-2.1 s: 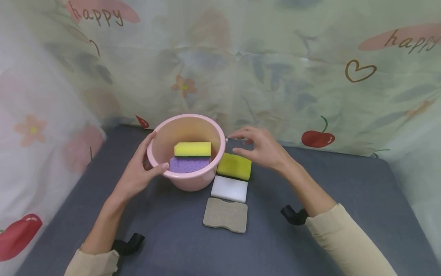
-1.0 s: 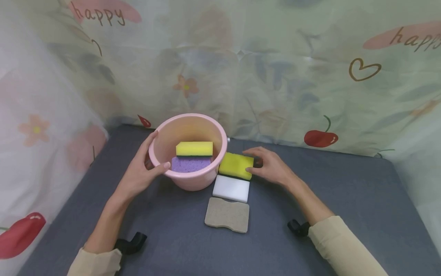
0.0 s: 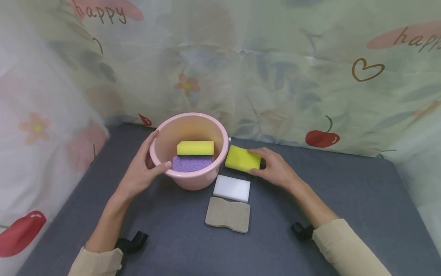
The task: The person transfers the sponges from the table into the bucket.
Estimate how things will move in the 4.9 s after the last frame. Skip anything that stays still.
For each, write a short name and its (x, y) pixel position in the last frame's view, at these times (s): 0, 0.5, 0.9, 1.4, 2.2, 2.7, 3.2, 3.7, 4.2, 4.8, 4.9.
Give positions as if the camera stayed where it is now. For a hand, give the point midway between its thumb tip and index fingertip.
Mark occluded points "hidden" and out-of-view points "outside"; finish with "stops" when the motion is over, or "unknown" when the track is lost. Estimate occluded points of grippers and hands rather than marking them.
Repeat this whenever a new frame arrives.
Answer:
yellow sponge with dark backing: (243, 159) (250, 153) (252, 148) (254, 139) (237, 133) (216, 135) (199, 138) (191, 145) (189, 152) (189, 160) (190, 160)
right hand: (247, 160) (254, 154) (257, 150) (261, 142) (245, 136) (224, 138) (208, 140) (199, 143) (198, 152) (198, 151) (200, 150)

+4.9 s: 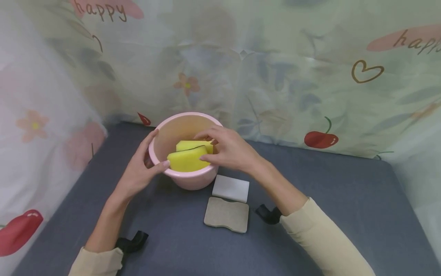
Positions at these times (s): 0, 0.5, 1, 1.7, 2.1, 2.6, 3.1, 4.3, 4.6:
white rectangular sponge: (231, 189) (231, 189) (231, 189) (231, 189) (231, 189) (232, 186) (232, 185) (252, 154) (253, 144)
right hand: (200, 149) (219, 147) (231, 156) (240, 178) (243, 188) (244, 188) (236, 187) (257, 159) (260, 150)

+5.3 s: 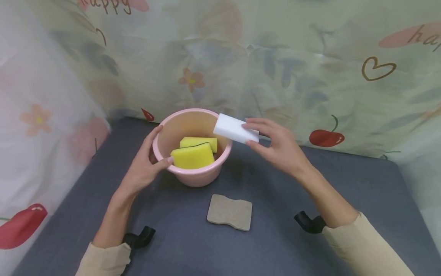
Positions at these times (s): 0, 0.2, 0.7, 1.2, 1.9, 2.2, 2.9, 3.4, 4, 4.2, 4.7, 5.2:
white rectangular sponge: (236, 130) (228, 129) (208, 131) (195, 131) (191, 137) (194, 137) (196, 141) stops
right hand: (243, 137) (235, 134) (217, 133) (204, 134) (198, 133) (198, 134) (214, 139) (231, 150) (243, 169) (246, 174) (244, 190) (240, 204)

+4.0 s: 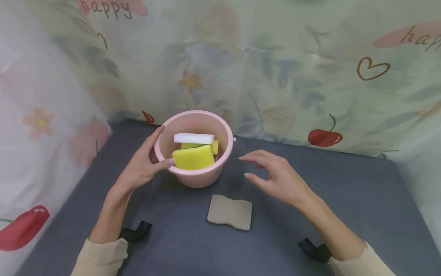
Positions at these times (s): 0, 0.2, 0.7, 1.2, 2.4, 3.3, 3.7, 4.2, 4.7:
gray and yellow contoured sponge: (230, 212) (230, 212) (230, 212) (230, 212) (226, 212) (218, 206) (217, 191) (214, 165) (206, 149)
right hand: (241, 168) (244, 173) (243, 189) (239, 203) (230, 211) (226, 204) (227, 191) (222, 166) (214, 149)

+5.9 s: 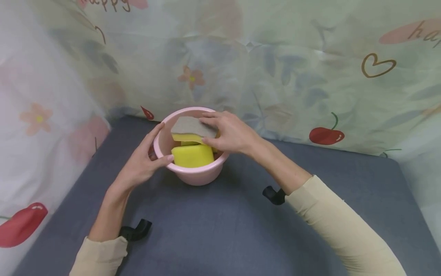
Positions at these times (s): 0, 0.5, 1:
right hand: (202, 129) (206, 131) (220, 134)

